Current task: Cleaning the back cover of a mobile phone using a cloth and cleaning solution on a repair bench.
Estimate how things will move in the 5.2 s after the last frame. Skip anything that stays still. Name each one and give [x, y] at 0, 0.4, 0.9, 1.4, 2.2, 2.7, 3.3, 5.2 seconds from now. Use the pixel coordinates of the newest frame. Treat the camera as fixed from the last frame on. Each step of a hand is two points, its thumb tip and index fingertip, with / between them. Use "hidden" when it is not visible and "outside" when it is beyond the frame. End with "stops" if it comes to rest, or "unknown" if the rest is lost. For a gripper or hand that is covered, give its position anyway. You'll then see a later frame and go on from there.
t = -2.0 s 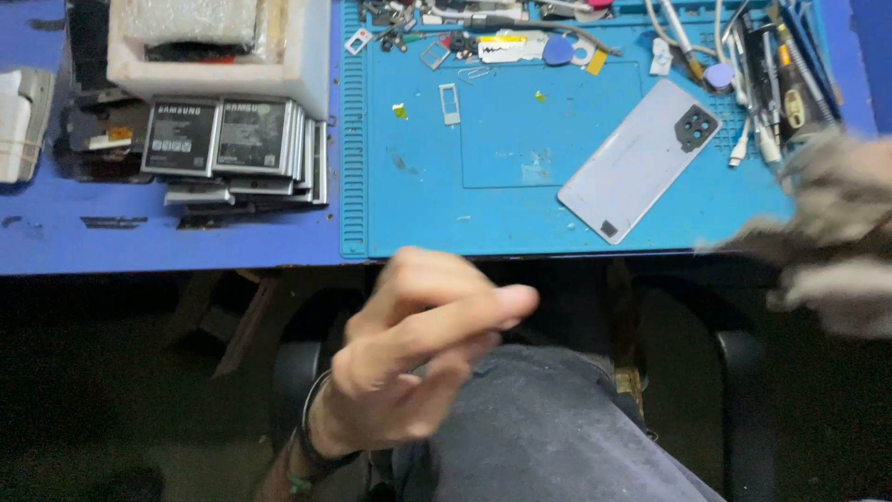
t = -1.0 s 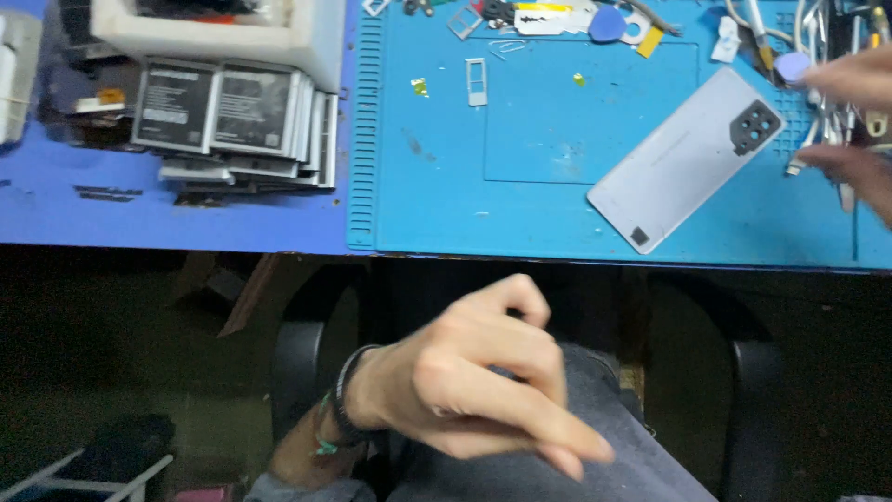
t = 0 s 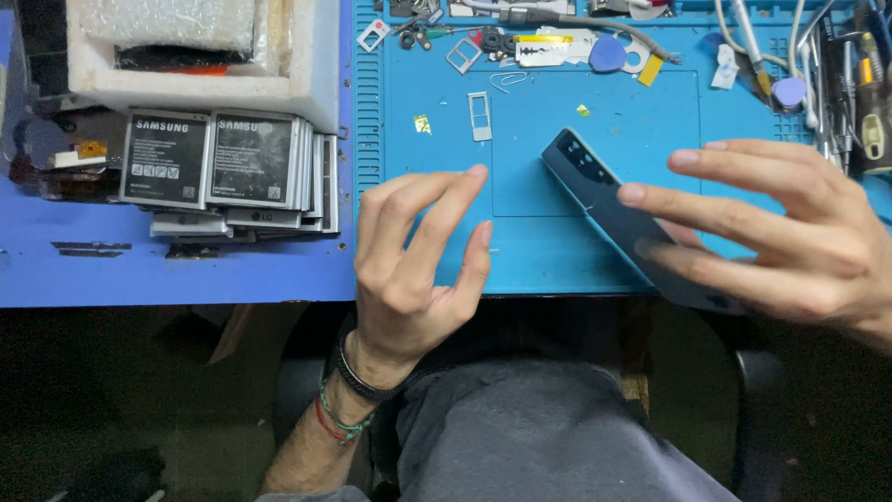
lavender phone back cover: [634, 223] [609, 256] [615, 254] [616, 215] [590, 225] [604, 224] [615, 242] [615, 242]
left hand: [480, 216]/[479, 176] [466, 206]/[467, 164] [605, 300]/[613, 176] [606, 260]/[571, 137] [584, 271]/[566, 159] [585, 276]/[548, 135] [576, 245]/[535, 126] [612, 311]/[622, 183]
right hand: [668, 228]/[646, 238] [716, 157]/[677, 125] [636, 326]/[661, 241] [598, 314]/[581, 208] [618, 218]/[618, 213] [650, 225]/[642, 208] [668, 133]/[719, 147] [850, 372]/[803, 344]

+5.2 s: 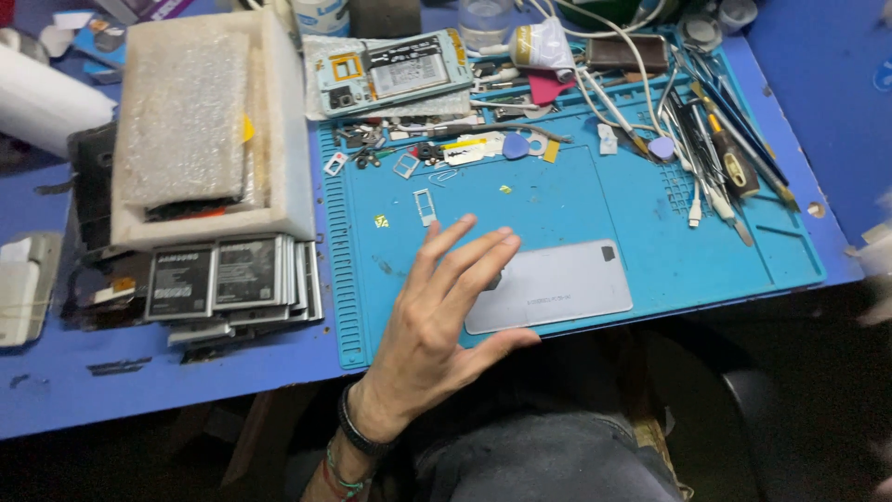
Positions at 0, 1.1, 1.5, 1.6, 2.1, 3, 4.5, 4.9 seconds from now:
grey cleaning cloth: hidden [561, 481] [477, 468] [481, 451] [508, 378] [408, 425] [396, 413] [376, 419]
clear spray bottle: [486, 22] [547, 316] [578, 465] [570, 451] [576, 444] outside [471, 423] [393, 345]
left hand: [538, 348]/[514, 246] [547, 471]/[558, 481] [425, 477]/[450, 433] [444, 469]/[462, 434] [444, 414]/[444, 394] [405, 357]/[344, 411] [376, 350]/[327, 398] [349, 359]/[320, 409]

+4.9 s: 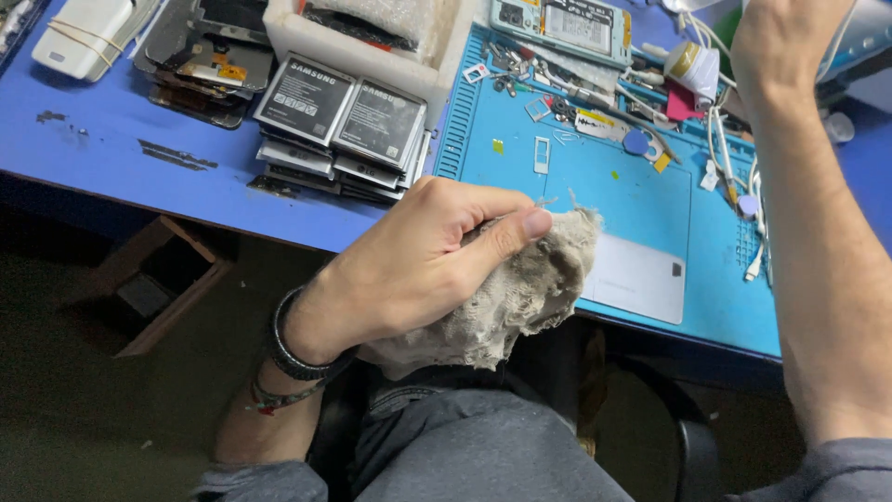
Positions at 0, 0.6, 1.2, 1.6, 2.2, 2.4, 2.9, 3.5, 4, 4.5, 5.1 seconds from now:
lavender phone back cover: [623, 276] [623, 276] [623, 276] [623, 276] [623, 276] [623, 276] [611, 262] [603, 269] stops
grey cleaning cloth: [509, 296] [505, 273] [545, 308] [620, 352] [696, 404] [729, 405] [707, 333] [695, 331] [705, 338] [707, 349] [696, 331]
clear spray bottle: [683, 194] [652, 12] hidden hidden hidden hidden hidden hidden hidden hidden hidden
left hand: [548, 218]/[480, 258] [537, 201]/[522, 252] [582, 250]/[556, 273] [644, 317]/[626, 322] [647, 398]/[628, 395] [708, 381]/[706, 361] [669, 286]/[669, 289] [661, 295]/[660, 292] stops

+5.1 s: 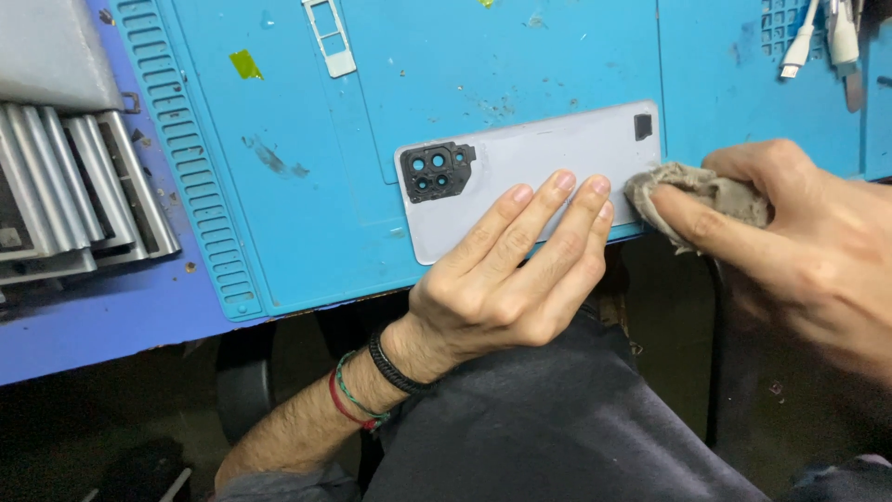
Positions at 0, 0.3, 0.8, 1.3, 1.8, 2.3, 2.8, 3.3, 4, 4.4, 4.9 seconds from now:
grey cleaning cloth: [700, 199] [694, 203] [684, 188] [684, 184] [696, 178] [698, 178] [711, 179] [717, 189] [714, 190] [687, 160] [698, 168]
right hand: [757, 232]/[672, 195] [731, 243]/[672, 201] [742, 225]/[659, 190] [741, 239]/[659, 189] [724, 234]/[668, 188] [736, 233]/[666, 187] [742, 235]/[671, 186] [747, 242]/[667, 191] [737, 231]/[667, 182] [718, 212]/[657, 167] [703, 207]/[660, 168]

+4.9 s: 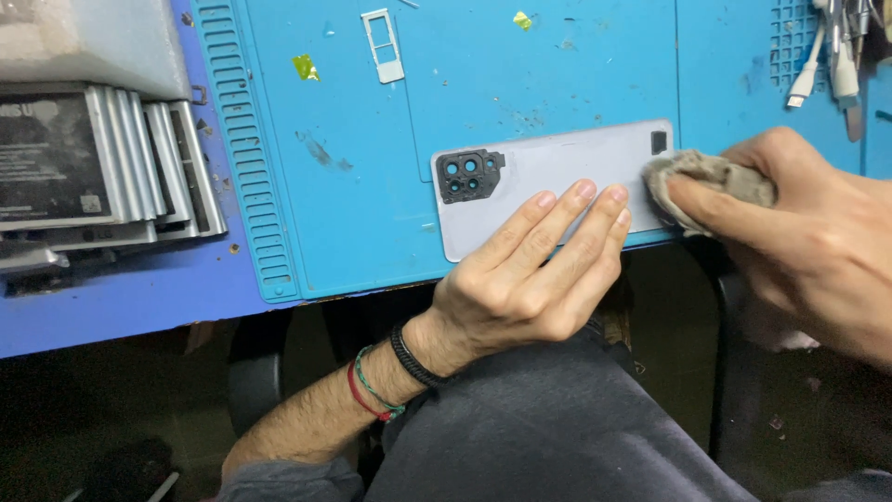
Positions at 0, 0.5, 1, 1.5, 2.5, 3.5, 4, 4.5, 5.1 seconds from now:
grey cleaning cloth: [708, 185] [693, 181] [698, 182] [692, 173] [729, 217] [722, 210] [723, 207] [731, 232] [713, 209]
right hand: [712, 222]/[672, 184] [724, 228]/[669, 192] [729, 236]/[670, 193] [711, 232]/[660, 185] [732, 247]/[680, 207] [724, 248]/[675, 199] [722, 246]/[674, 201] [747, 255]/[690, 215] [726, 254]/[676, 194]

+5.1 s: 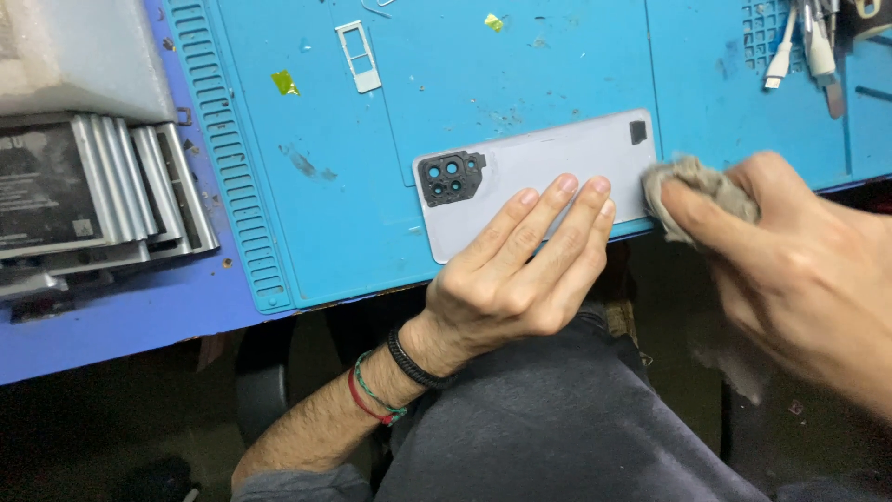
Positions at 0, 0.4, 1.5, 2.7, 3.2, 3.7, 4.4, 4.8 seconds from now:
lavender phone back cover: [535, 181] [536, 179] [544, 179] [492, 167] stops
grey cleaning cloth: [700, 195] [693, 202] [682, 138] [666, 168] [660, 162] [648, 109] [643, 104] [651, 112]
left hand: [605, 223]/[612, 208] [602, 222]/[614, 209] [606, 220]/[618, 205] [566, 204]/[570, 197] [567, 196]/[561, 220] [560, 202]/[558, 229] stops
right hand: [716, 239]/[662, 183] [713, 247]/[665, 190] [705, 193]/[666, 149] [679, 215]/[634, 164] [671, 199]/[624, 152] [655, 165]/[615, 123] [661, 157]/[616, 120] [670, 159]/[618, 124]

